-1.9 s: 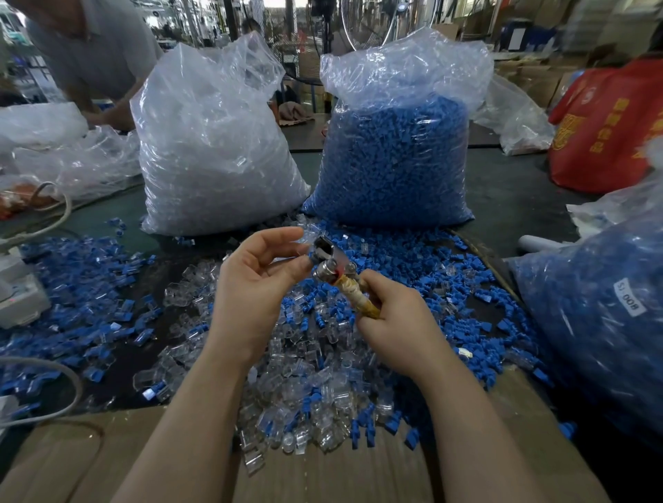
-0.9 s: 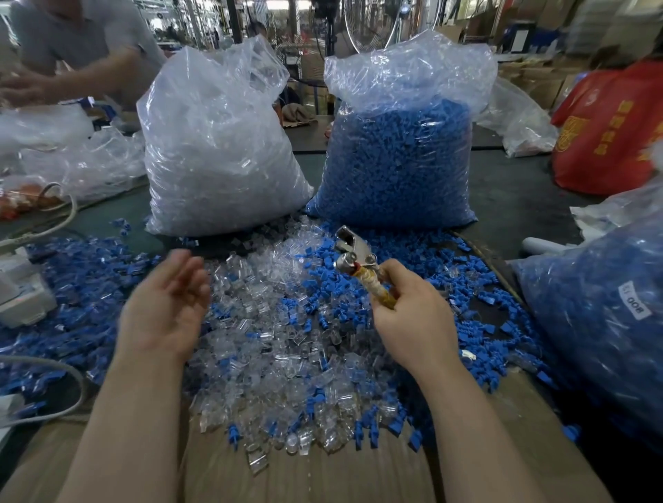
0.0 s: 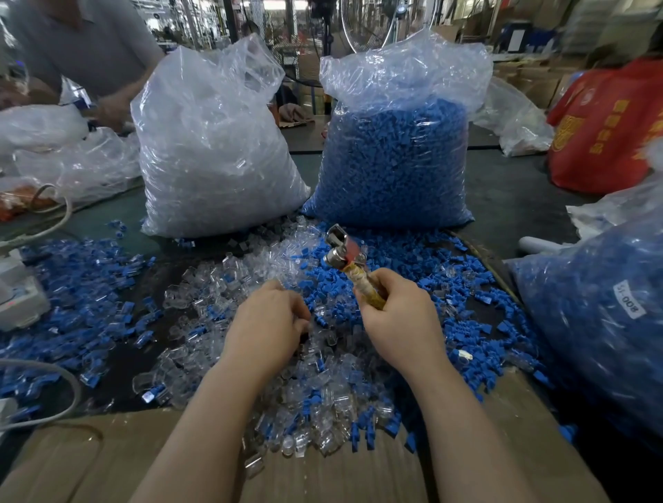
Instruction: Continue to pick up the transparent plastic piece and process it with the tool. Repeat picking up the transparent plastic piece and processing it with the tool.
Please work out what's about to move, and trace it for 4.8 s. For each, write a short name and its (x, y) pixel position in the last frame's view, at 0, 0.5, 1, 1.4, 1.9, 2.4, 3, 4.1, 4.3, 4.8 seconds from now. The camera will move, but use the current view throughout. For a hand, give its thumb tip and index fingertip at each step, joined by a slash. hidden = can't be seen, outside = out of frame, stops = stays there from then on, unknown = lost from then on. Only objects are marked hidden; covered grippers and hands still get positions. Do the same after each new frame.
yellow-handled metal pliers: (352, 268) (353, 262) (357, 257) (365, 253) (383, 244) (368, 252) (366, 253) (354, 273) (348, 280) (345, 287)
small transparent plastic piece: hidden hidden hidden (331, 288) (334, 275) (337, 277) (338, 276) (310, 255) (310, 253) (313, 263)
left hand: (314, 315)/(313, 316) (332, 298)/(339, 279) (321, 342)/(322, 334) (339, 295)/(332, 285) (338, 290)/(329, 272) (342, 291)/(333, 278) (347, 286)/(336, 275) (320, 269)/(307, 248) (318, 269)/(303, 245) (314, 274)/(303, 246)
right hand: (357, 294)/(366, 304) (340, 285)/(350, 297) (347, 280)/(362, 297) (350, 274)/(362, 290) (357, 269)/(359, 279) (345, 275)/(354, 288) (347, 276)/(354, 287) (351, 303)/(358, 299) (349, 309)/(354, 303) (354, 318)/(355, 309)

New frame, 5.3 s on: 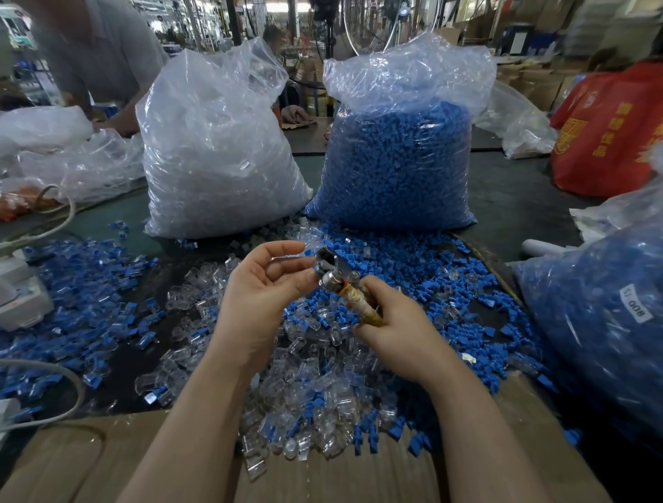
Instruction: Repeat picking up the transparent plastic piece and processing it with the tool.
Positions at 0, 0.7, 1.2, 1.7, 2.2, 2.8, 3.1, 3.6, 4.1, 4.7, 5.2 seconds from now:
yellow-handled metal pliers: (346, 287) (347, 287) (360, 277) (357, 281) (357, 278) (353, 279) (349, 278) (347, 277) (348, 275) (352, 272) (372, 257)
small transparent plastic piece: (316, 265) (317, 264) (169, 262) hidden hidden hidden hidden hidden hidden hidden hidden
left hand: (318, 277)/(305, 249) (316, 274)/(305, 247) (176, 260)/(180, 255) (139, 273)/(148, 270) (295, 307)/(307, 311) (298, 326)/(311, 318) (315, 301)/(316, 303) (333, 293)/(346, 300) (318, 321)/(327, 323) (304, 329)/(323, 324) (320, 278)/(327, 272)
right hand: (356, 327)/(355, 308) (366, 322)/(360, 310) (369, 308)/(377, 301) (374, 305)/(373, 296) (368, 299)/(371, 299) (365, 305)/(366, 298) (358, 303)/(358, 299) (340, 303)/(342, 294) (334, 296)/(351, 303) (340, 292)/(353, 300) (354, 276)/(363, 291)

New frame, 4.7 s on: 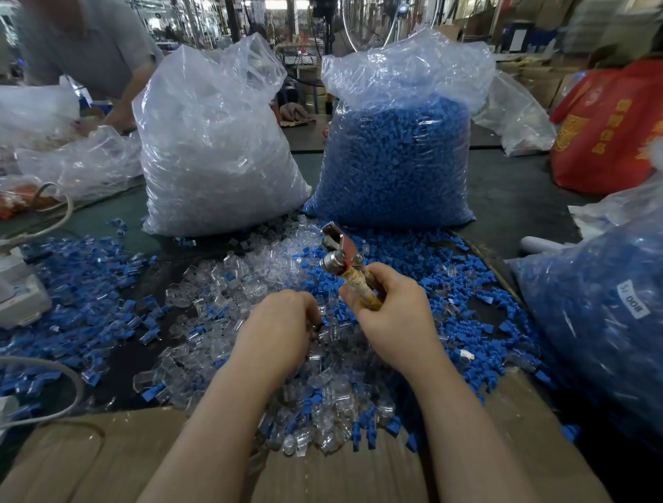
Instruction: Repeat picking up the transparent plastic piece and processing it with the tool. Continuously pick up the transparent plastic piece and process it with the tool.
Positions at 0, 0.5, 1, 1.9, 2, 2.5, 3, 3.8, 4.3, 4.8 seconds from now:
yellow-handled metal pliers: (350, 269) (370, 253) (378, 249) (362, 257) (362, 257) (361, 267) (350, 283) (347, 286) (357, 276) (363, 271)
small transparent plastic piece: hidden (320, 274) (329, 268) (337, 272) (337, 272) (316, 260) (316, 259) (316, 266) hidden hidden
left hand: (302, 325)/(322, 321) (318, 275)/(325, 268) (323, 273)/(328, 260) (342, 283)/(338, 263) (342, 283)/(338, 262) (323, 266)/(315, 244) (318, 269)/(312, 240) (319, 275)/(314, 245) unknown
right hand: (338, 288)/(351, 297) (352, 273)/(361, 287) (353, 270)/(361, 285) (346, 279)/(350, 289) (346, 279)/(351, 289) (351, 293)/(357, 292) (346, 312)/(353, 303) (363, 321)/(357, 316) (366, 306)/(368, 304) (366, 300)/(370, 298)

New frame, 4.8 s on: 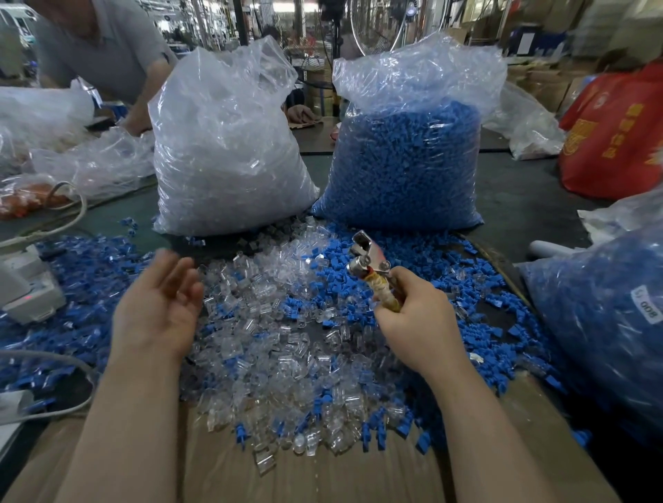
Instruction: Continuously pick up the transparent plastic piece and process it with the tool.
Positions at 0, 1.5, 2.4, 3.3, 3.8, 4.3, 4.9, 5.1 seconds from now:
yellow-handled metal pliers: (373, 273) (372, 267) (381, 260) (387, 257) (383, 258) (375, 261) (369, 263) (376, 261)
small transparent plastic piece: hidden hidden (344, 334) (342, 286) (343, 284) (350, 283) (349, 281) (340, 274)
left hand: (165, 250)/(175, 251) (347, 303)/(350, 289) (327, 339)/(350, 327) (345, 292)/(339, 279) (347, 295)/(349, 275) (348, 294)/(346, 280) (350, 292)/(348, 279) (344, 286)/(340, 268)
right hand: (376, 302)/(380, 300) (356, 289)/(365, 299) (367, 283)/(375, 290) (366, 278)/(370, 287) (360, 278)/(364, 282) (356, 282)/(363, 285) (354, 289)/(354, 289) (359, 283)/(356, 283)

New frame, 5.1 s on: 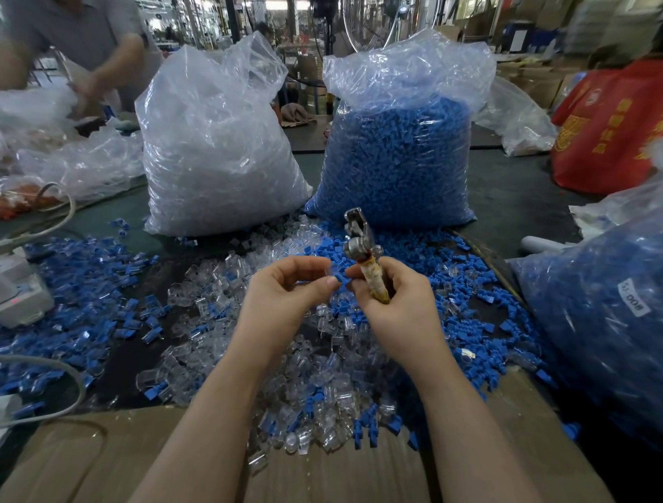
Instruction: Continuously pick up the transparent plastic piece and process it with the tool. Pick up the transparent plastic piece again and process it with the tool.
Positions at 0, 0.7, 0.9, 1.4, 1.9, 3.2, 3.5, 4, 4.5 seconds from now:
yellow-handled metal pliers: (367, 258) (358, 259) (362, 261) (349, 278) (351, 282) (368, 269) stops
small transparent plastic piece: (331, 272) (335, 272) (322, 264) (313, 253) (320, 258) (148, 261) hidden hidden hidden
left hand: (336, 283)/(331, 266) (338, 281)/(332, 266) (329, 273)/(319, 256) (319, 266)/(307, 243) (320, 268)/(308, 242) (147, 257)/(151, 254) (288, 302)/(295, 305) (281, 312)/(279, 287) (284, 312)/(290, 283)
right hand: (350, 280)/(347, 280) (339, 279)/(354, 296) (343, 282)/(350, 291) (338, 303)/(351, 303) (358, 315)/(357, 312) (366, 299)/(372, 299) stops

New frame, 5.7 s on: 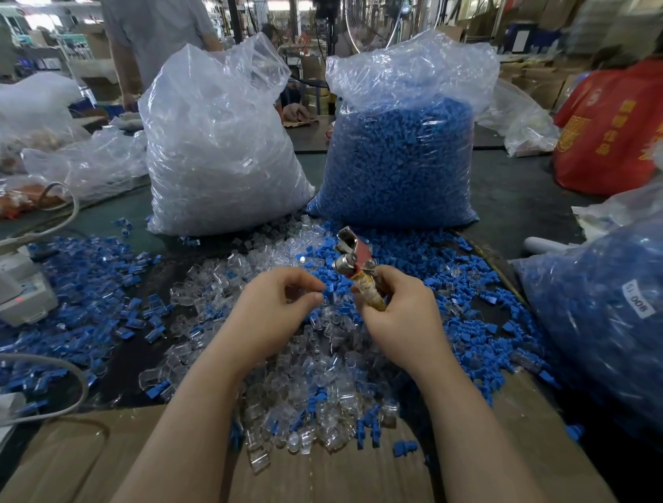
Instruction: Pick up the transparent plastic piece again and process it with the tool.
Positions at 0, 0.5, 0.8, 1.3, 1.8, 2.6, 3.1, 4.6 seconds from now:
yellow-handled metal pliers: (359, 271) (357, 271) (358, 268) (387, 252) (381, 254) (369, 258) (380, 257) (352, 286)
small transparent plastic piece: hidden hidden hidden (337, 279) (338, 276) (341, 271) (331, 264) (324, 264)
left hand: (321, 292)/(324, 291) (338, 293)/(347, 295) (345, 293)/(349, 283) (337, 288)/(335, 269) (342, 285)/(341, 271) (346, 283)/(343, 265) (335, 271)/(323, 250) (322, 274)/(317, 246)
right hand: (356, 294)/(361, 299) (346, 295)/(351, 292) (346, 288)/(358, 300) (365, 268)/(368, 278) (358, 269)/(363, 282) (346, 274)/(357, 286) (360, 274)/(363, 283) (364, 316)/(363, 312)

